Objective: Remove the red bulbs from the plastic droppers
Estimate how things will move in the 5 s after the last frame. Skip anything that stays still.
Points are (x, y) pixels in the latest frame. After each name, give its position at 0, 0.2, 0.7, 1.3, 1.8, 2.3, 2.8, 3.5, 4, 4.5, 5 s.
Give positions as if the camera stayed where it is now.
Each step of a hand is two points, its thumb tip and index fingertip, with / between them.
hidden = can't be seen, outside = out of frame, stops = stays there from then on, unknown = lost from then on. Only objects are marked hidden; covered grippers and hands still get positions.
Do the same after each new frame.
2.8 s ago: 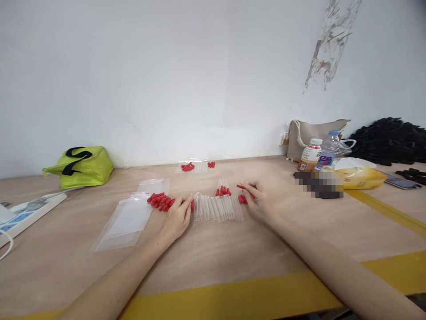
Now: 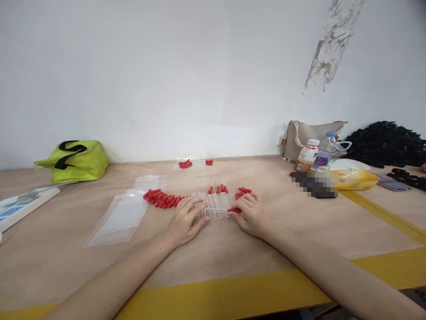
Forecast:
red rubber bulb: (234, 211) (228, 216) (223, 218) (223, 223) (223, 223) (247, 189) (250, 183) (247, 188) (246, 189) hidden hidden
clear dropper tube: (216, 210) (215, 217) (213, 218) (214, 222) (214, 222) (190, 198) (193, 197) (196, 207) hidden hidden hidden
clear dropper tube: hidden hidden hidden hidden hidden (224, 180) (224, 180) (224, 180) (224, 180) (221, 187) (216, 196)
left hand: (206, 218)/(209, 206) (210, 220)/(214, 215) (210, 219)/(212, 219) (209, 221)/(211, 223) (207, 222)/(209, 222) (186, 205)/(193, 198) (191, 200)/(193, 202) (201, 211)/(202, 206) (204, 217)/(200, 208) (198, 219)/(196, 208) (195, 215)/(194, 205)
right hand: (231, 214)/(235, 214) (223, 217)/(227, 216) (222, 221)/(222, 216) (224, 224)/(229, 226) (226, 223)/(227, 226) (250, 192)/(244, 189) (250, 186)/(252, 186) (248, 187)/(251, 188) (259, 181)/(260, 176) (226, 190)/(230, 191) unknown

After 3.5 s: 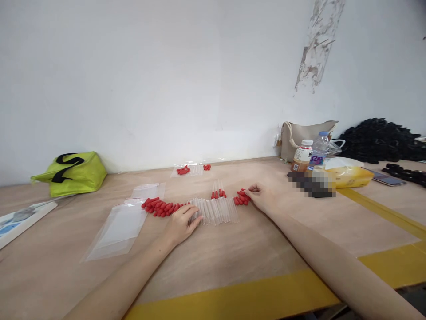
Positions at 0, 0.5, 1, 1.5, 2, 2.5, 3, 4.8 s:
red rubber bulb: (224, 194) (224, 194) (224, 194) (224, 201) (224, 212) (218, 222) (219, 226) (245, 189)
clear dropper tube: (222, 185) (222, 185) (218, 192) (214, 201) (208, 214) (209, 223) (211, 225) (212, 212)
left hand: (200, 217)/(201, 212) (203, 223)/(199, 214) (197, 225)/(195, 214) (194, 221)/(192, 211) (197, 220)/(198, 205) (205, 223)/(208, 223) (202, 224)/(205, 224) (223, 223)/(218, 213)
right hand: (246, 190)/(249, 191) (256, 183)/(258, 178) (224, 193)/(229, 194) unknown

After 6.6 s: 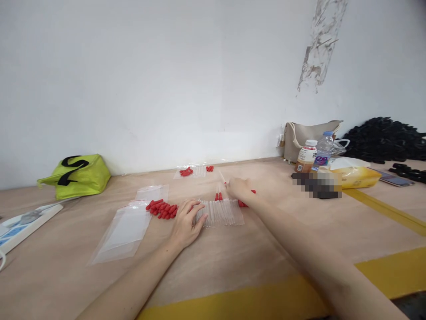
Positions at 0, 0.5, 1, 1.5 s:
red rubber bulb: (228, 186) (229, 216) (227, 223) (251, 186)
clear dropper tube: (222, 178) (218, 216) (218, 223) (203, 203)
left hand: (205, 215)/(206, 206) (214, 220)/(218, 213) (215, 225)/(218, 225) (199, 211)/(206, 198)
right hand: (226, 186)/(230, 191) (231, 218)/(228, 213) (231, 222)/(229, 222) (254, 188)/(249, 184)

